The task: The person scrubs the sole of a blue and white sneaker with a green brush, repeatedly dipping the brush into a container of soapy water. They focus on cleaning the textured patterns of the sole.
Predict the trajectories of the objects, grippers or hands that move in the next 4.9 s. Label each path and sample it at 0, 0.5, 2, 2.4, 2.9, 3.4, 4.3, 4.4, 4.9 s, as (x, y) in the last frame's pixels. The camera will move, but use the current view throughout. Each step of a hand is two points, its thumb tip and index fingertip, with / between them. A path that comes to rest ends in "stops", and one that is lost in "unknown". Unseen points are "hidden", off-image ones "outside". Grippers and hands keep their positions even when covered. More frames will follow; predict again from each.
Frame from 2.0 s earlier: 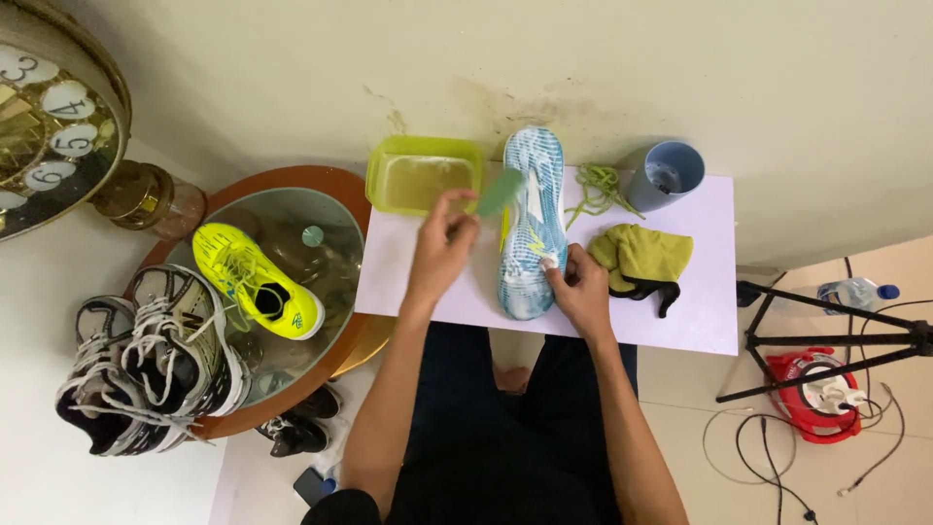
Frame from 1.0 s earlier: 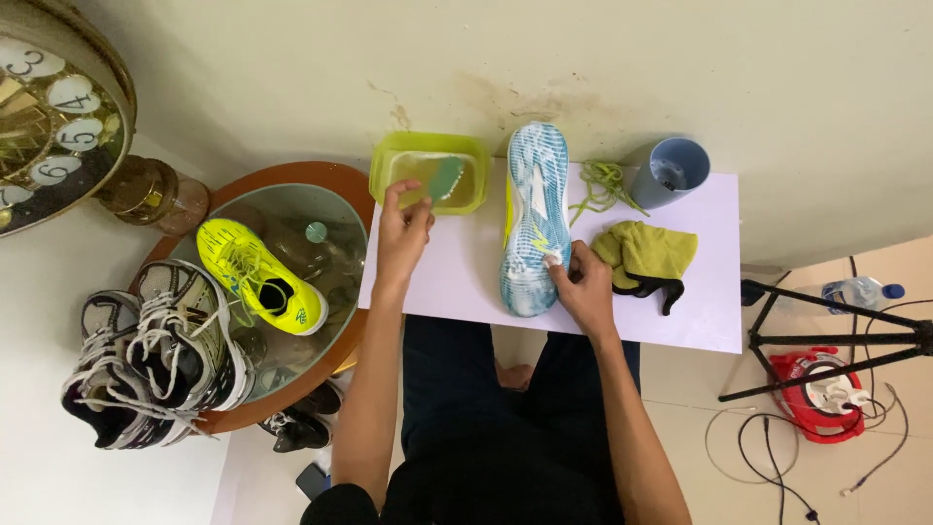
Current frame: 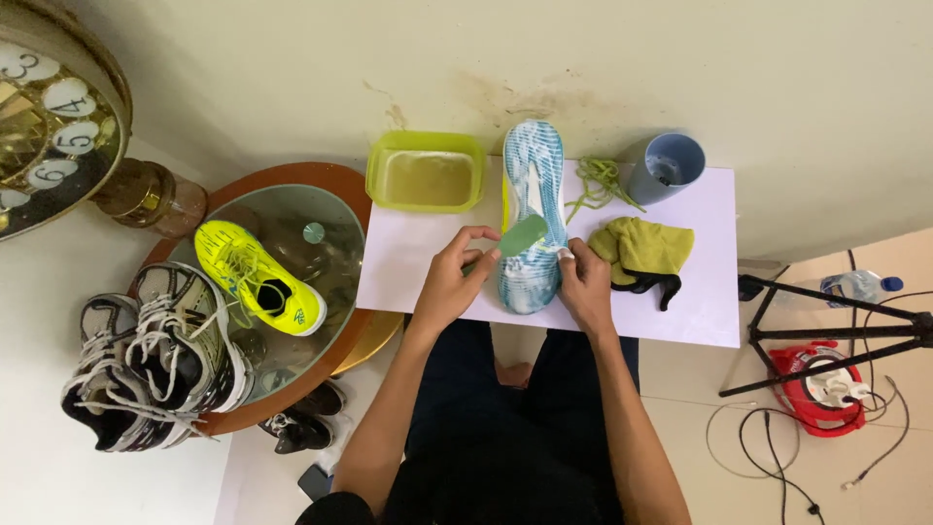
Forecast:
green scrub brush: (518, 238) (522, 253) (536, 230) (523, 295) (519, 210) (527, 296) (538, 290) (532, 304) (540, 256)
left hand: (494, 256)/(499, 241) (511, 263)/(509, 248) (526, 244)/(515, 251) (509, 302)/(499, 312) (507, 218)/(496, 224) (514, 309)/(503, 322) (526, 301)/(518, 311) (520, 317)/(509, 326) (523, 269)/(515, 276)

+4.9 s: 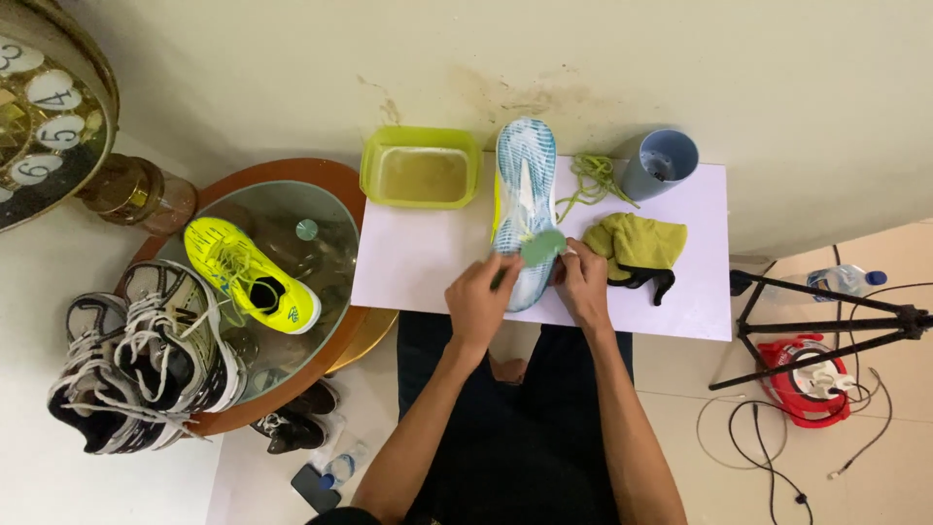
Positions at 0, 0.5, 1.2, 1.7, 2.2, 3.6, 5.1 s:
green scrub brush: (536, 251) (505, 297) (492, 259) (516, 241) (523, 309) (515, 312) (504, 254)
left hand: (520, 263)/(512, 271) (494, 306)/(484, 317) (473, 247)/(473, 253) (495, 237)/(495, 237) (511, 294)/(500, 301) (505, 303)/(500, 308) (482, 263)/(480, 260)
right hand: (566, 251)/(553, 268) (552, 252)/(543, 254) (551, 250)/(547, 254) (560, 248)/(544, 256) (567, 244)/(546, 261) (576, 246)/(544, 255) (550, 247)/(550, 246)

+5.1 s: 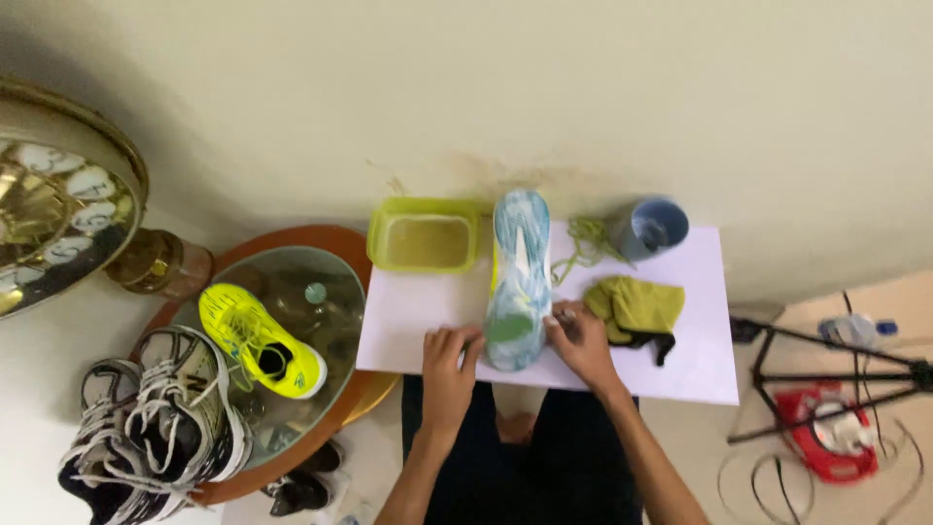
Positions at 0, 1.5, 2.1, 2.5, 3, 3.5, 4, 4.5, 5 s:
green scrub brush: (503, 330) (502, 282) (511, 275) (519, 220) (532, 299) (529, 258) (508, 297) (501, 367) (516, 316)
left hand: (482, 339)/(480, 335) (501, 307)/(489, 311) (511, 299)/(497, 306) (523, 237)/(506, 242) (529, 322)/(512, 328) (531, 280)/(512, 284) (506, 319)/(493, 328) (498, 389)/(485, 392) (517, 338)/(503, 349)
right hand: (550, 318)/(549, 315) (539, 328)/(546, 348) (535, 327)/(538, 341) (537, 335)/(536, 339) (533, 331)/(541, 349) (536, 327)/(548, 357) (538, 327)/(551, 353) stops

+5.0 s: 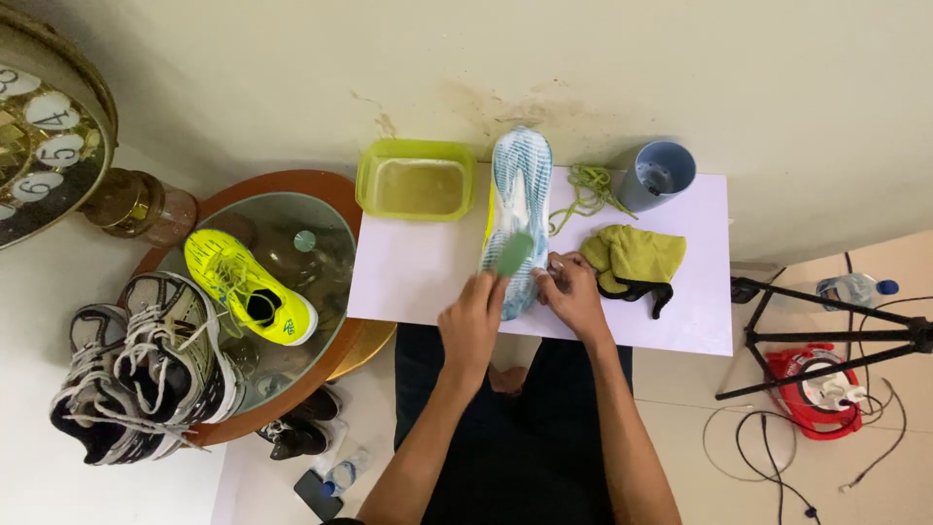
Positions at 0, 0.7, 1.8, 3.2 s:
green scrub brush: (510, 257) (514, 249) (508, 303) (489, 320)
left hand: (511, 279)/(496, 290) (511, 271)/(496, 279) (506, 325)/(491, 336) (483, 340)/(471, 344)

